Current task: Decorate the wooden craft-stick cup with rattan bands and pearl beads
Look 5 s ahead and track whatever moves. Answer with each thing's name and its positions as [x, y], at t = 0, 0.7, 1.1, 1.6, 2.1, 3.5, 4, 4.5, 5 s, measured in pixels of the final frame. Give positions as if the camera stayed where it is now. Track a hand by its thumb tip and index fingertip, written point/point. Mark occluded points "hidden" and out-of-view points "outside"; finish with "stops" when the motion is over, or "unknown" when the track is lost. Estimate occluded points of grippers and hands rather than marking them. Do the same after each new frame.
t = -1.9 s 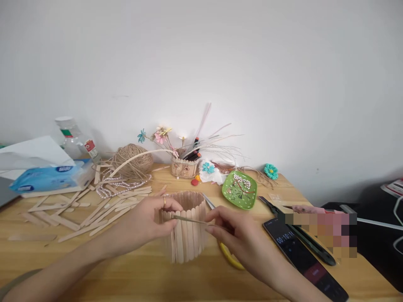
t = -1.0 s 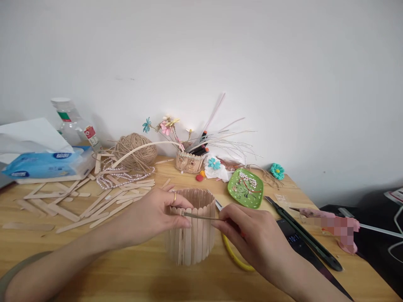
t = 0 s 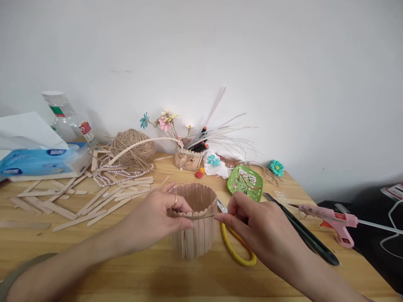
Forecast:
wooden craft-stick cup: [193, 223] [193, 222] [189, 233] [192, 236] [195, 241] [191, 221] [191, 220] [189, 223] [190, 213]
green-backed rattan strip: [204, 216] [203, 214] [202, 210] [202, 218] [201, 223] [200, 207] [198, 207] [198, 214] [194, 226]
left hand: [197, 221]/[187, 224] [193, 216]/[182, 224] [190, 221]/[186, 218] [187, 224]/[185, 221] [183, 231]/[181, 227] [193, 208]/[194, 211] [193, 207]/[193, 216] [192, 218]/[197, 207] [166, 202]/[170, 201]
right hand: [218, 212]/[237, 223] [216, 208]/[229, 214] [226, 206]/[235, 218] [220, 212]/[229, 215] [216, 217]/[213, 212] [208, 204]/[213, 211] [207, 207]/[210, 211] [208, 210]/[209, 214] [210, 223]/[210, 226]

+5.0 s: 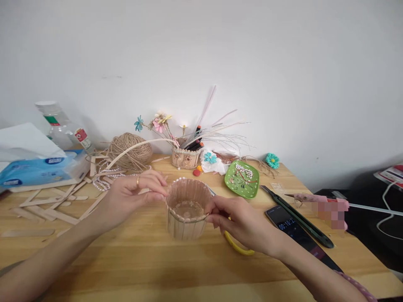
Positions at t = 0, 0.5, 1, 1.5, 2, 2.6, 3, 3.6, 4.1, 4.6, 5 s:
wooden craft-stick cup: [188, 208] [190, 203] [189, 197] [188, 196] [189, 200] [191, 198] [190, 199] [191, 200] [190, 212] [188, 232] [186, 232]
green-backed rattan strip: [193, 221] [193, 217] [187, 218] [186, 216] [193, 215] [194, 220] [193, 218] [194, 216] [194, 207] [188, 210] [190, 208]
left hand: [163, 199]/[167, 198] [180, 229]/[188, 204] [182, 215]/[183, 223] [183, 217]/[181, 224] [184, 230]/[190, 213] [192, 221]/[190, 223] [191, 218]/[187, 220] [191, 220]/[186, 221] [181, 207]/[183, 208] [183, 215]/[184, 210] [183, 204]/[188, 206]
right hand: [208, 216]/[208, 220] [208, 219]/[207, 206] [177, 219]/[189, 217] [202, 214]/[184, 217] [201, 216]/[201, 207] [196, 218]/[201, 218] [200, 214]/[201, 216] [200, 216]/[198, 217] [202, 225]/[197, 209] [194, 214]/[200, 212] [199, 207]/[198, 209]

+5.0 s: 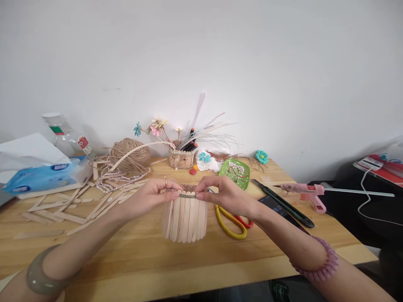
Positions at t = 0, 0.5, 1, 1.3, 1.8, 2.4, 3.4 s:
left hand: [182, 194]/[186, 196] [182, 192]/[187, 197] [183, 192]/[186, 197] [180, 189]/[183, 193] [175, 188]/[176, 193] [173, 187]/[175, 191] [181, 193]/[187, 193]
right hand: [195, 195]/[195, 197] [192, 193]/[190, 200] [193, 194]/[191, 199] [201, 178]/[202, 188] [194, 196]/[203, 195] [201, 191]/[199, 194] [201, 194]/[202, 199]

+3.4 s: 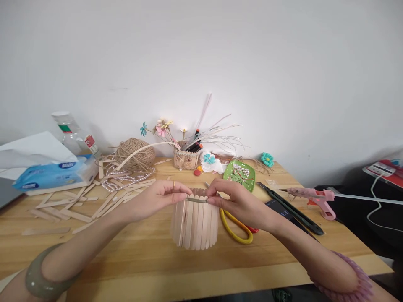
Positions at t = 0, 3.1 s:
wooden craft-stick cup: [195, 220] [232, 190]
green-backed rattan strip: [197, 200] [274, 233]
pink hot glue gun: [316, 198] [329, 193]
left hand: [187, 195]/[193, 196] [240, 206]/[226, 178]
right hand: [208, 198]/[208, 202] [318, 191]/[309, 189]

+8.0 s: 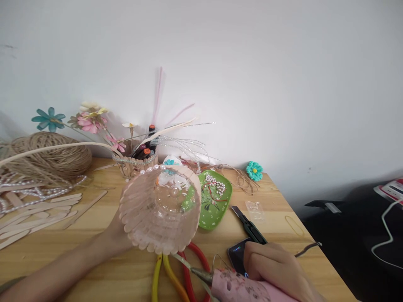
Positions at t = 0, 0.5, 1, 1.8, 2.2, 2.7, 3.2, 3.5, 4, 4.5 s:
wooden craft-stick cup: hidden [156, 199] [143, 208] [109, 233] [104, 235] [78, 252] [65, 268] [58, 275] [52, 289] outside
green-backed rattan strip: hidden [189, 252] [200, 276] [174, 300] [139, 292] [89, 274] [83, 271] [82, 269] [55, 286] outside
pink hot glue gun: [246, 288] [255, 291] [353, 265] [301, 237] [307, 297] stops
right hand: [244, 271]/[260, 293] [255, 287]/[262, 294] [317, 247]/[295, 221] [317, 260]/[324, 255] outside/[155, 278] [116, 291]/outside [108, 271]/[120, 296] [103, 266]/[120, 291] [67, 292]/[86, 295] unknown

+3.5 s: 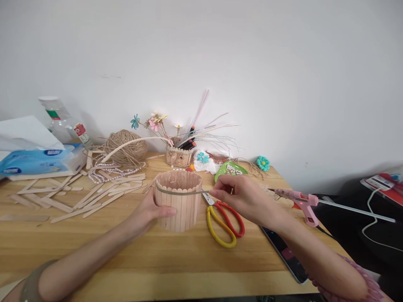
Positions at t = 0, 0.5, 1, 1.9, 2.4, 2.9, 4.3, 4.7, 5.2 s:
wooden craft-stick cup: [178, 201] [180, 205] [180, 211] [180, 216] [180, 222] [183, 213] [191, 209] [192, 204] [190, 190]
green-backed rattan strip: [200, 192] [200, 191] [200, 201] [200, 205] [200, 215] [199, 205] [195, 205] stops
left hand: [177, 207]/[172, 178] [174, 207]/[177, 185] [170, 215]/[180, 187] [165, 226]/[186, 193] [157, 236]/[188, 194] [155, 214]/[180, 178] [192, 223]/[191, 205] [191, 212]/[194, 211] [184, 205]/[185, 213]
right hand: [211, 189]/[220, 199] [210, 190]/[212, 195] [214, 198]/[224, 209] [209, 198]/[220, 207] [208, 209]/[203, 202] [208, 201]/[210, 208] [203, 202]/[203, 209] [204, 203]/[202, 206] [204, 203]/[199, 202]

